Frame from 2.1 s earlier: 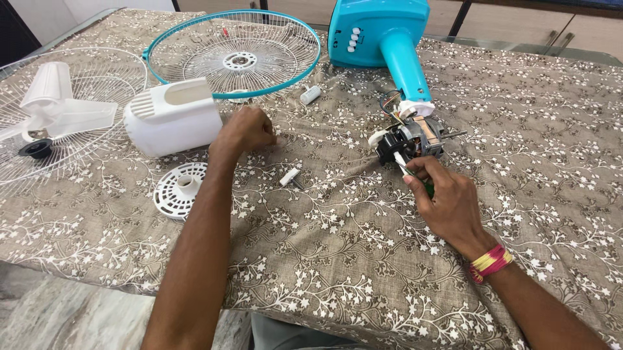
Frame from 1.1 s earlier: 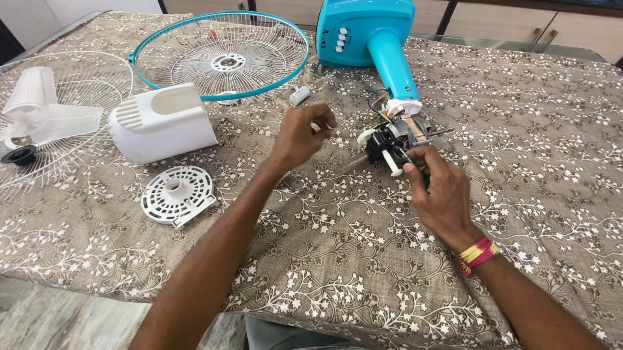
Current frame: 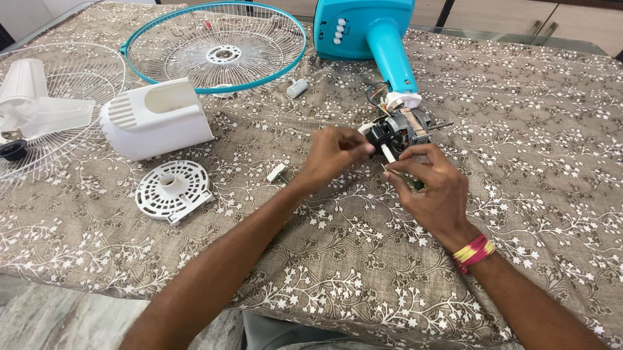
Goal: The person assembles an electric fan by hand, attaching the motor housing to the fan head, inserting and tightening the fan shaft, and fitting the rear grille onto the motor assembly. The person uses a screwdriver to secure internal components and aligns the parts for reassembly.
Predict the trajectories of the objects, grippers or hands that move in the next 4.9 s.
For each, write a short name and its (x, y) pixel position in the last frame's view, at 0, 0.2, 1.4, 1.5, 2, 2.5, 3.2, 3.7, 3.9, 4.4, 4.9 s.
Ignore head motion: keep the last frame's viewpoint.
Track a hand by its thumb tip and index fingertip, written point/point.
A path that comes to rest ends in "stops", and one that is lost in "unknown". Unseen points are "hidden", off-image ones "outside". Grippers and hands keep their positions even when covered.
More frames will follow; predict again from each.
green-handled screwdriver: (410, 180) (395, 186) (383, 171) (383, 172) (382, 171) (394, 168) (385, 199) (391, 182) stops
left hand: (366, 150)/(366, 149) (357, 149)/(358, 134) (355, 158)/(367, 138) (358, 156)/(366, 139) (364, 160)/(368, 140) (353, 160)/(367, 136) (353, 162)/(367, 135) (368, 165)/(365, 137) (371, 163)/(366, 135) stops
right hand: (387, 179)/(392, 170) (385, 180)/(386, 172) (379, 162)/(384, 149) (377, 164)/(383, 148) (373, 160)/(387, 144) (384, 178)/(399, 141) (392, 208)/(404, 211) (400, 194)/(403, 193) (396, 193)/(401, 192) stops

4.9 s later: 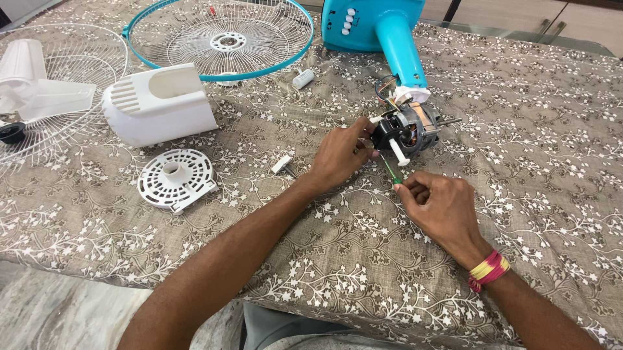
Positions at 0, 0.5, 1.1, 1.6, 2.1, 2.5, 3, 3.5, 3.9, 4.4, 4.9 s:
green-handled screwdriver: (395, 179) (395, 180) (394, 178) (393, 175) (396, 171) (406, 182) (395, 171) (405, 164) (418, 152) (439, 169) (513, 121)
metal fan motor with black gearbox: (408, 129) (407, 130) (407, 129) (406, 130) (410, 131) (411, 132) (412, 131) (417, 128) (423, 120) (425, 116) (444, 97)
turquoise fan base and stand: (384, 25) (384, 25) (384, 25) (384, 25) (384, 25) (384, 25) (384, 25) (384, 25) (386, 30) (388, 25) (395, 6)
left hand: (375, 153)/(370, 131) (370, 149)/(370, 131) (371, 151)/(370, 131) (369, 148)/(370, 134) (375, 151)/(374, 136) (374, 152)/(373, 138) (374, 150)/(374, 136) (384, 157)/(388, 124) (401, 141)/(403, 103) (403, 133)/(408, 96) (429, 96)/(432, 61)
right hand: (401, 189)/(404, 190) (398, 190)/(403, 188) (401, 188)/(406, 189) (399, 177)/(406, 195) (401, 172)/(403, 190) (400, 179)/(409, 175) (402, 164)/(395, 178) (408, 167)/(408, 161) (423, 157)/(421, 149) (428, 163)/(437, 149) (493, 110)/(500, 97)

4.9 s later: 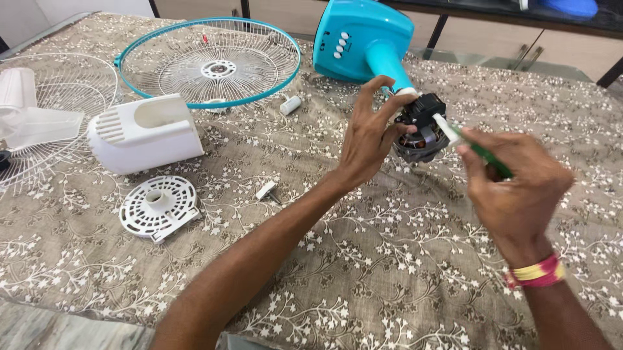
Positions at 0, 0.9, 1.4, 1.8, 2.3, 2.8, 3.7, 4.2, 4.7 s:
green-handled screwdriver: (484, 155) (438, 150) (436, 152) (435, 159) (421, 150) (428, 159) (420, 160) (419, 157) (415, 159)
left hand: (408, 128)/(409, 98) (404, 128)/(409, 100) (404, 128)/(409, 100) (405, 130)/(408, 102) (404, 135)/(408, 108) (404, 136)/(408, 107) (402, 141)/(404, 113) (399, 143)/(405, 116) (399, 146)/(405, 117)
right hand: (465, 144)/(471, 132) (436, 155)/(438, 144) (431, 154)/(436, 145) (427, 154)/(429, 151) (428, 153)/(425, 162) (425, 161)/(430, 161) (427, 157)/(424, 165) (424, 165)/(420, 167) (417, 165)/(419, 164)

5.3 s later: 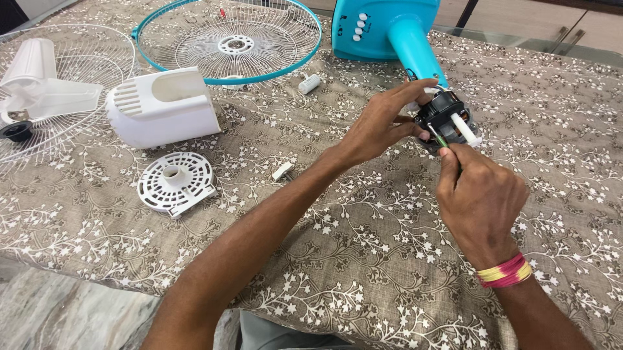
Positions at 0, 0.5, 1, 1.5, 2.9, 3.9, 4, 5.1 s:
green-handled screwdriver: (442, 143) (442, 143) (438, 148) (438, 146) (424, 197) (402, 196) (402, 195) (460, 85)
metal fan motor with black gearbox: (443, 120) (443, 120) (445, 121) (444, 123) (421, 142) (409, 150) (409, 150) (405, 139)
turquoise fan base and stand: (396, 29) (396, 29) (396, 29) (396, 29) (394, 30) (389, 24) (389, 24) (409, 14)
left hand: (418, 129)/(439, 81) (424, 132)/(440, 87) (421, 131)/(438, 86) (415, 129)/(436, 89) (384, 160)/(395, 128) (375, 179)/(413, 129) (376, 181)/(410, 130) (409, 127)/(395, 98)
right hand: (445, 150)/(449, 154) (443, 151)/(450, 159) (447, 150)/(444, 156) (440, 158)/(444, 159) (413, 179)/(404, 196) (385, 190)/(390, 207) (384, 191)/(389, 207) (438, 55)/(440, 73)

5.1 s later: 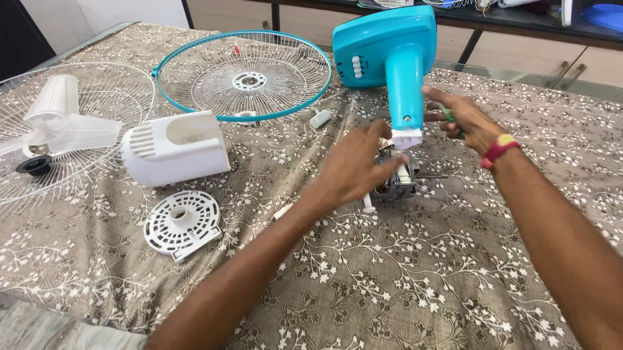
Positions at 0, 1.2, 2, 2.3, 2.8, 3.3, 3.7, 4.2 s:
green-handled screwdriver: (451, 119) hidden hidden hidden (452, 136) (444, 163) (435, 191) (420, 237)
metal fan motor with black gearbox: (396, 176) (372, 158) (371, 154) (375, 155) (369, 157) stops
turquoise fan base and stand: (395, 58) (447, 61) (456, 67) (457, 72) (454, 67) (447, 63) stops
left hand: (400, 165)/(385, 135) (342, 180)/(389, 132) (353, 162)/(373, 124) (340, 147)/(360, 122) (327, 114)/(347, 128) (337, 128)/(346, 129) (342, 137)/(348, 127) (330, 182)/(350, 125)
right hand: (428, 91)/(431, 106) (422, 101)/(424, 108) (428, 103)/(429, 113) (433, 108)/(429, 120) (440, 116)/(445, 151) (420, 155)/(423, 162) (409, 181)/(409, 177) (398, 212)/(384, 201)

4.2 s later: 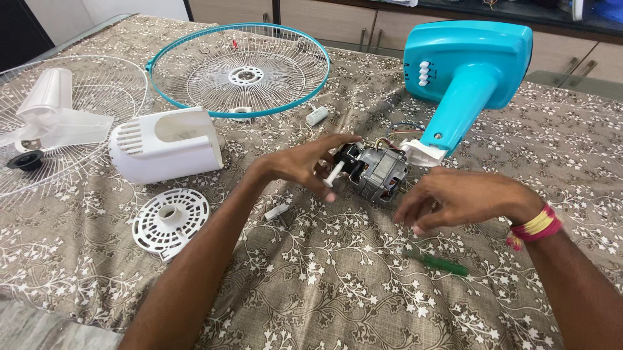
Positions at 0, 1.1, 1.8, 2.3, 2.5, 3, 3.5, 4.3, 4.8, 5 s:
left hand: (338, 199)/(361, 137) (336, 190)/(355, 139) (340, 196)/(356, 136) (341, 200)/(359, 136) (343, 177)/(334, 149) (336, 177)/(331, 157) (325, 188)/(334, 166) (339, 197)/(338, 153) (336, 207)/(357, 141) (331, 200)/(332, 145)
right hand: (410, 235)/(395, 220) (415, 174)/(412, 165) (410, 176)/(410, 168) (407, 175)/(410, 169) (407, 174)/(408, 168) (406, 177)/(412, 172) (408, 178)/(413, 173) (409, 166)/(410, 161) (414, 162)/(415, 157) (455, 150)/(433, 134)

